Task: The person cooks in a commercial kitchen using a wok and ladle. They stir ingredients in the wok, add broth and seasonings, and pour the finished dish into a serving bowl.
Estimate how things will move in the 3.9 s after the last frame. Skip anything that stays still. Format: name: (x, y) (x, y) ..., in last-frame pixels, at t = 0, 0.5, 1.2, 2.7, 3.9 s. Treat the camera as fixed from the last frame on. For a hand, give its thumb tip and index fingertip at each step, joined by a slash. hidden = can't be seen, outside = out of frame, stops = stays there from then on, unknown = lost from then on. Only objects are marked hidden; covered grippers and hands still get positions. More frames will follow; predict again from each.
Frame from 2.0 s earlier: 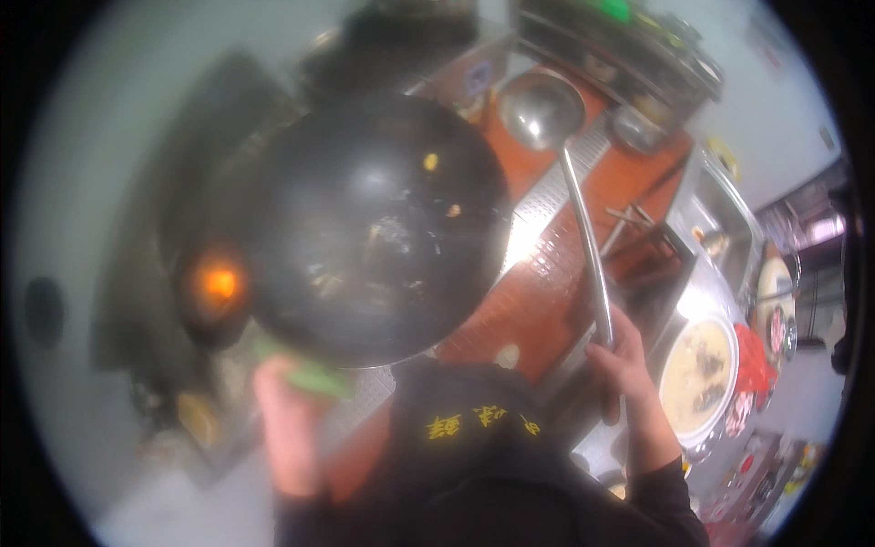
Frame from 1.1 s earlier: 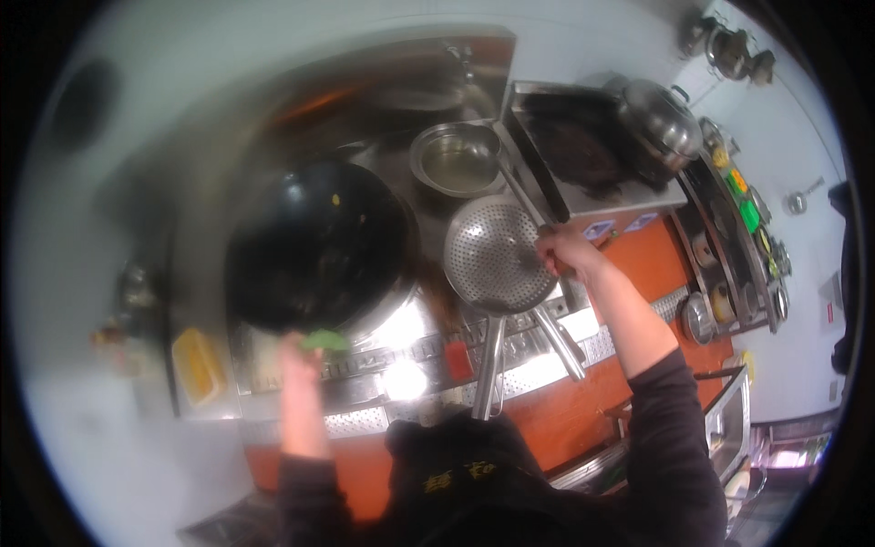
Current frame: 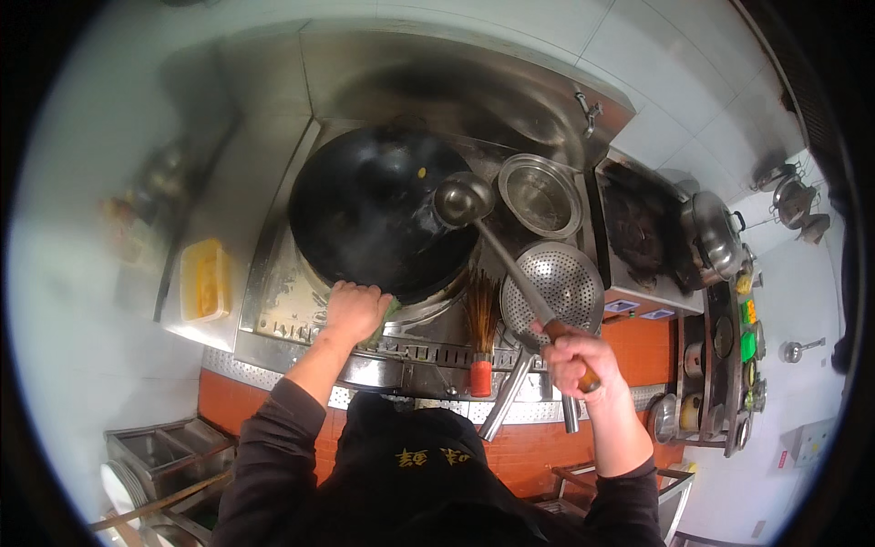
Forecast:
long steel ladle with wooden grip: (506, 260) (573, 221) (555, 208) (554, 218) (548, 352)
green cloth: (384, 313) (364, 300) (364, 300) (377, 297) (389, 296)
left hand: (385, 303)/(372, 306) (513, 424)/(543, 418) (421, 370)/(438, 343) (392, 307)/(387, 299) (389, 305)/(387, 293)
right hand: (567, 341)/(537, 326) (585, 278)/(587, 276) (589, 237)/(564, 228) (583, 267)/(564, 256) (535, 437)/(535, 419)

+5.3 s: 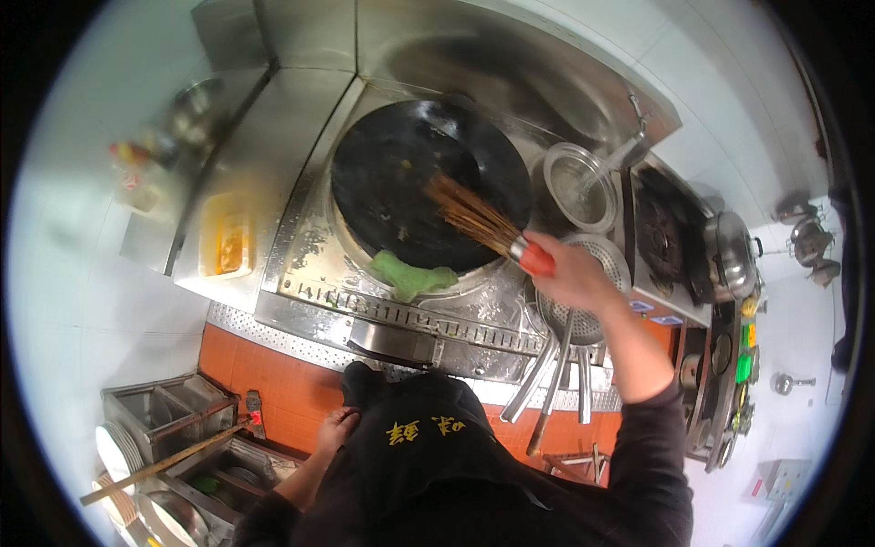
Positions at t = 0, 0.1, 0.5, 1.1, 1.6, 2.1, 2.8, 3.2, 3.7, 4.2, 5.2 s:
bamboo wok brush with red handle: (489, 227) (471, 224) (425, 231) (455, 247) (441, 235) (406, 199) (408, 225) (424, 178) (412, 190) (402, 201) (416, 221)
left hand: (355, 418)/(358, 413) (352, 421)/(355, 417) (347, 434)/(349, 427) (345, 437)/(345, 432) (344, 436)/(345, 431) (343, 436)/(345, 430) (345, 430)/(345, 423) (343, 436)/(343, 430) (347, 432)/(349, 425) stops
right hand: (544, 280)/(534, 236) (517, 247)/(501, 219) (475, 260)/(449, 226) (519, 255)/(479, 232) (503, 241)/(462, 218) (450, 232)/(430, 194) (457, 265)/(435, 228) (461, 220)/(444, 189) (443, 232)/(429, 189) (444, 247)/(420, 205) (462, 263)/(438, 223)

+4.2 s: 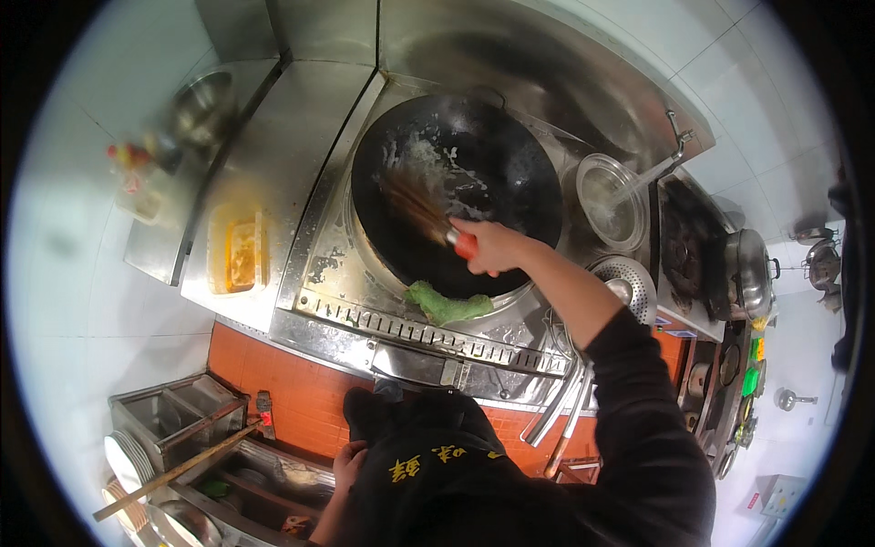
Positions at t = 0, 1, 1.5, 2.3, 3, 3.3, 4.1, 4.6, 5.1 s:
bamboo wok brush with red handle: (429, 216) (443, 237) (448, 243) (437, 209) (493, 230) (447, 249) (583, 213) (541, 323) (526, 345)
left hand: (363, 451)/(364, 444) (364, 447)/(365, 440) (366, 449)/(366, 440) (361, 451)/(362, 442) (357, 449)/(357, 441) (358, 446)/(358, 439) (413, 371)/(418, 353) (434, 277)/(443, 286) (424, 268)/(431, 270)
right hand: (476, 270)/(450, 221) (492, 286)/(467, 241) (505, 290)/(474, 243) (474, 263)/(461, 215) (538, 265)/(520, 227) (502, 291)/(473, 250) (597, 290)/(610, 242) (522, 387)/(552, 363) (559, 432)/(581, 420)

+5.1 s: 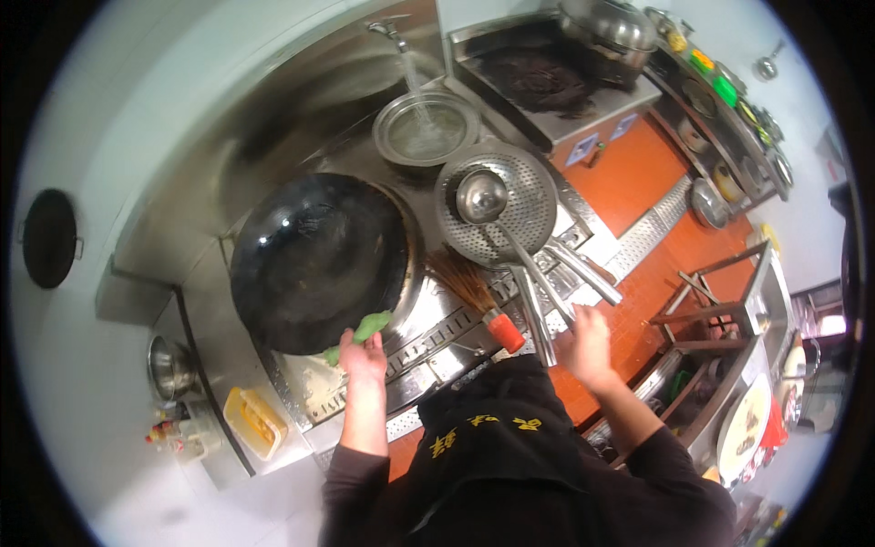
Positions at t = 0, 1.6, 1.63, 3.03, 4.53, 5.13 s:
black wok: (319, 264) (342, 230) (340, 229) (440, 239) (684, 356) (583, 273)
long steel ladle with wooden grip: (525, 257) (436, 236) (430, 231) (720, 470) (739, 459) (683, 332)
green cloth: (361, 332) (327, 335) (320, 341) hidden (654, 382) (526, 410)
left hand: (345, 330)/(353, 325) (365, 356)/(330, 338) (355, 361)/(325, 345) (440, 333)/(441, 324) (637, 364)/(640, 351) (503, 388)/(497, 365)
right hand: (565, 334)/(573, 308) (495, 326)/(501, 290) (496, 324)/(501, 288) (694, 491)/(695, 491) (719, 514)/(719, 501) (698, 446)/(698, 422)

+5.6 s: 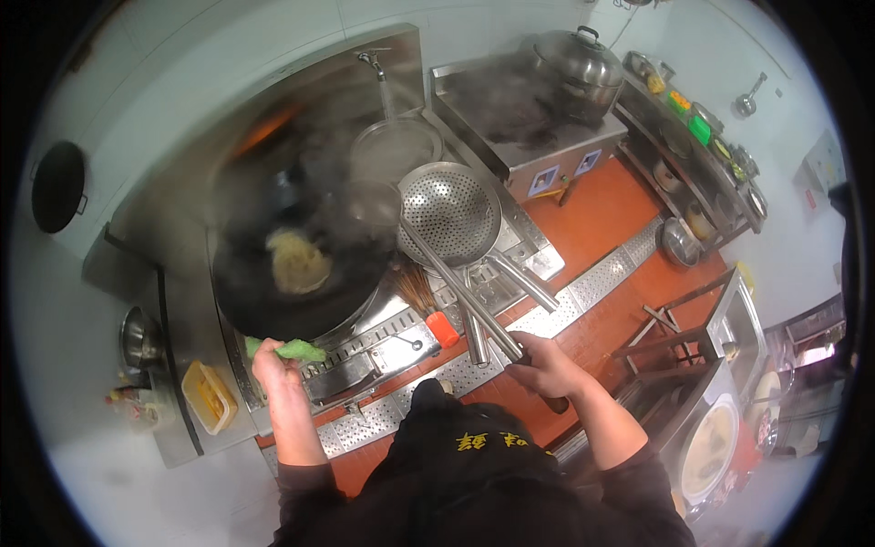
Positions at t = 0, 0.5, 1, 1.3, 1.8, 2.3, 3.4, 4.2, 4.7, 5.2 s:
black wok: (304, 246) (288, 253) (295, 257) (295, 257) (295, 257) (295, 257) (295, 257) (295, 257) (295, 257) hidden
long steel ladle with wooden grip: (444, 276) (615, 311) (693, 467) (683, 480) (694, 477) (716, 404) (368, 247) (450, 121) (500, 331) outside
green cloth: (290, 350) (289, 318) hidden hidden hidden (294, 322) (294, 322) (294, 322) hidden hidden
left hand: (278, 341)/(273, 339) (290, 323)/(280, 316) (434, 350)/(428, 339) (469, 390)/(467, 383) (446, 401)/(445, 401) (434, 425)/(432, 424) (393, 467)/(391, 469) (390, 434)/(388, 432) (398, 415)/(407, 410) (426, 435)/(429, 431)
right hand: (512, 369)/(506, 347) (605, 401)/(600, 375) (649, 496)/(654, 488) (645, 506)/(649, 500) (666, 512)/(668, 501) (692, 487)/(691, 464) (443, 300)/(434, 276) (477, 191)/(472, 175) (481, 417)/(489, 381) outside

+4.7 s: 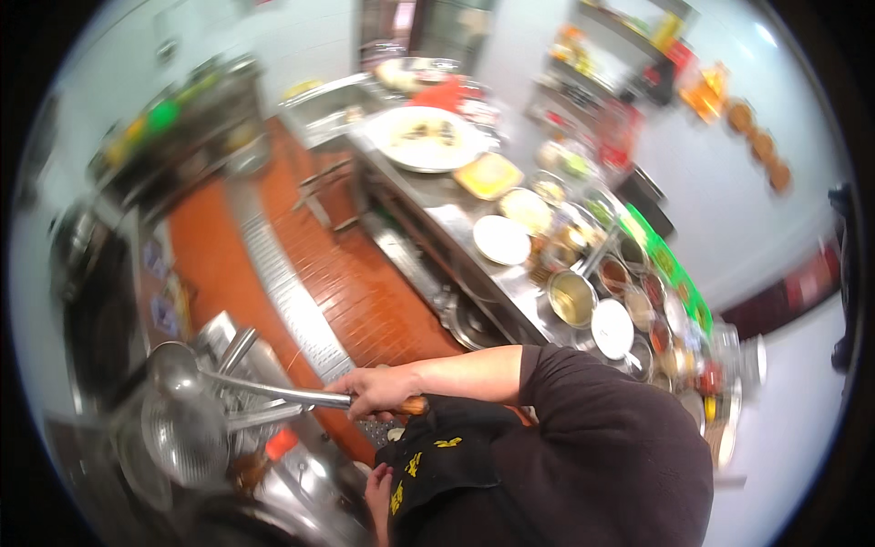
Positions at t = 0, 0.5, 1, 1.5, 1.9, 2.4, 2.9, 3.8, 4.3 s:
long steel ladle with wooden grip: (267, 390) (648, 247) (683, 280) (678, 285) (681, 283) (676, 282) (683, 280) stops
left hand: (388, 473)/(383, 463) (412, 444)/(410, 440) (446, 429)/(442, 428) (457, 422)/(453, 421) (450, 419)/(446, 417) (454, 423)/(448, 422) (452, 420)/(447, 420) stops
right hand: (353, 418)/(319, 404) (640, 307)/(635, 294) (673, 305)/(670, 307) (667, 311)/(668, 312) (673, 302)/(678, 307) (666, 310)/(666, 310) (676, 294)/(681, 303) (670, 300)/(671, 302) (679, 292)/(677, 291)

